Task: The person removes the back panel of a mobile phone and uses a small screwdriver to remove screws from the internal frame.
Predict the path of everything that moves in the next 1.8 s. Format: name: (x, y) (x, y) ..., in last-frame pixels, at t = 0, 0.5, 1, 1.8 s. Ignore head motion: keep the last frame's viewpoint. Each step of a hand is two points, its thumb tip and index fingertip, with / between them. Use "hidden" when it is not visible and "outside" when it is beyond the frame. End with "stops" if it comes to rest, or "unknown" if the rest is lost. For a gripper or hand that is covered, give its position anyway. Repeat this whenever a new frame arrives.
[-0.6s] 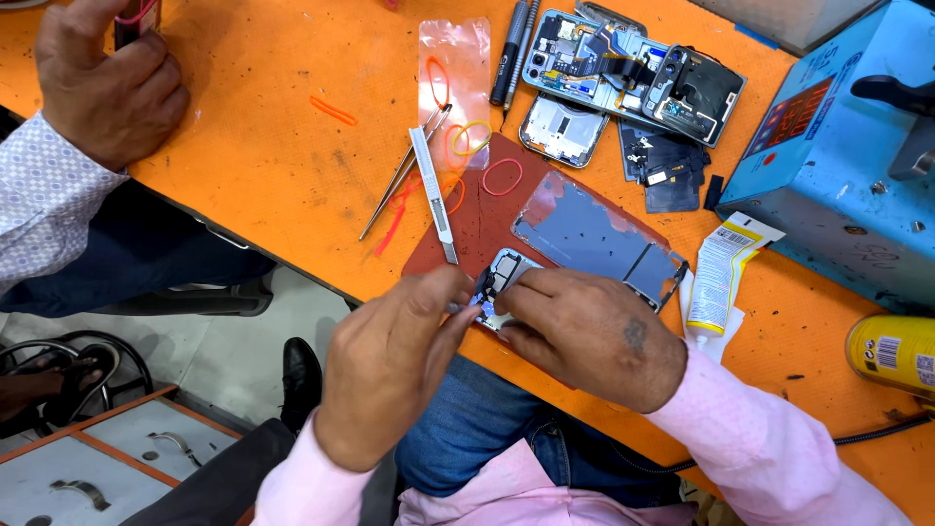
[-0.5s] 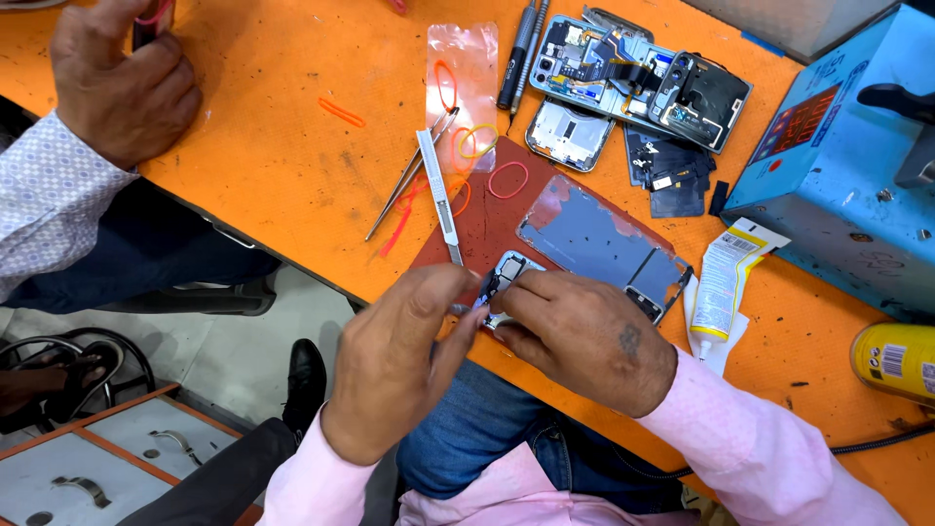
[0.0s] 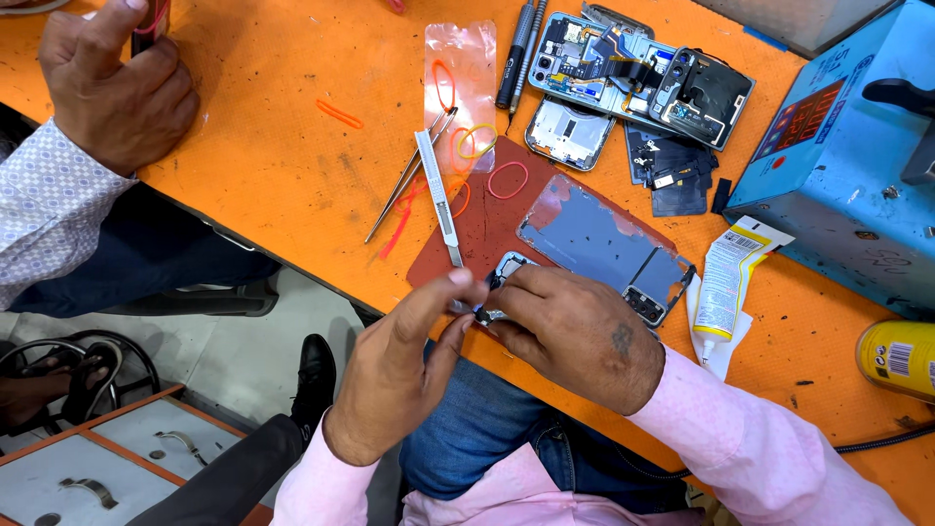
right hand: (495, 338)/(494, 311) (493, 337)/(492, 310) (558, 296)/(561, 284) (543, 334)/(544, 311)

